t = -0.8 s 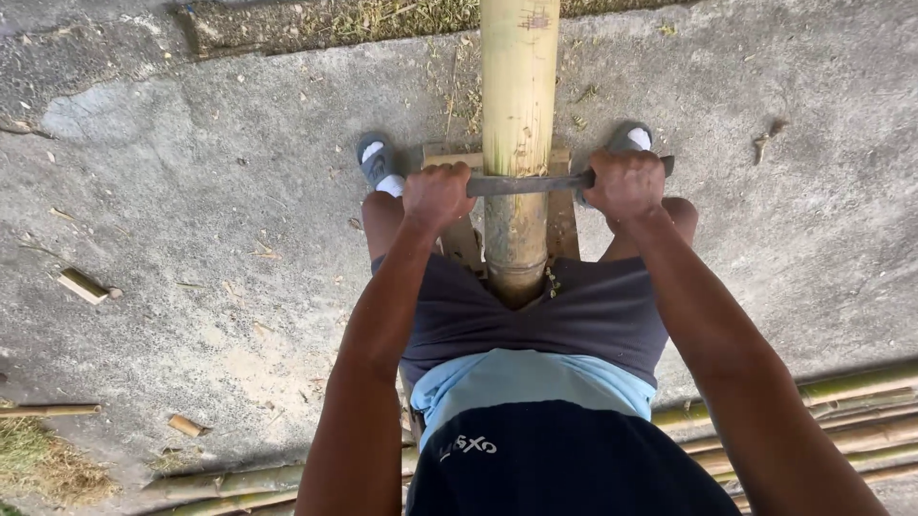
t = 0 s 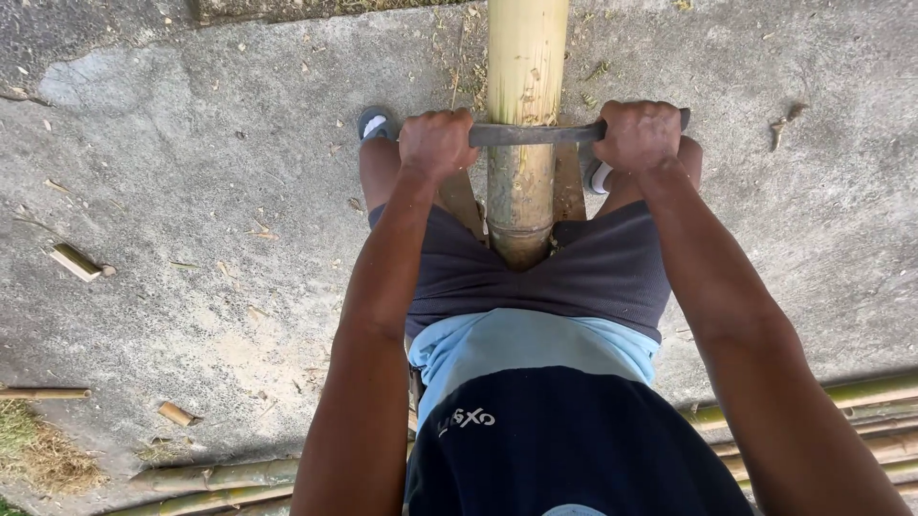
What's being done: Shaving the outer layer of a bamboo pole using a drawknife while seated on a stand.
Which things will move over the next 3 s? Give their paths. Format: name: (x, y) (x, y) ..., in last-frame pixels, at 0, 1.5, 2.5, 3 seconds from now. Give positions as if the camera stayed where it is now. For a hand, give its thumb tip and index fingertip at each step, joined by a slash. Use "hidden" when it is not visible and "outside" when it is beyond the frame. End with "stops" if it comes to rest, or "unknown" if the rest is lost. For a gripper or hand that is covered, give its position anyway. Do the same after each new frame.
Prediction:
dark metal machete-style drawknife: (539, 135) (545, 101) (538, 66) (538, 88)
left hand: (469, 140)/(460, 132) (468, 109)/(460, 100) (499, 73)/(465, 68) (497, 93)/(464, 81)
right hand: (605, 134)/(609, 129) (583, 110)/(604, 100) (555, 81)/(591, 93) (555, 95)/(591, 112)

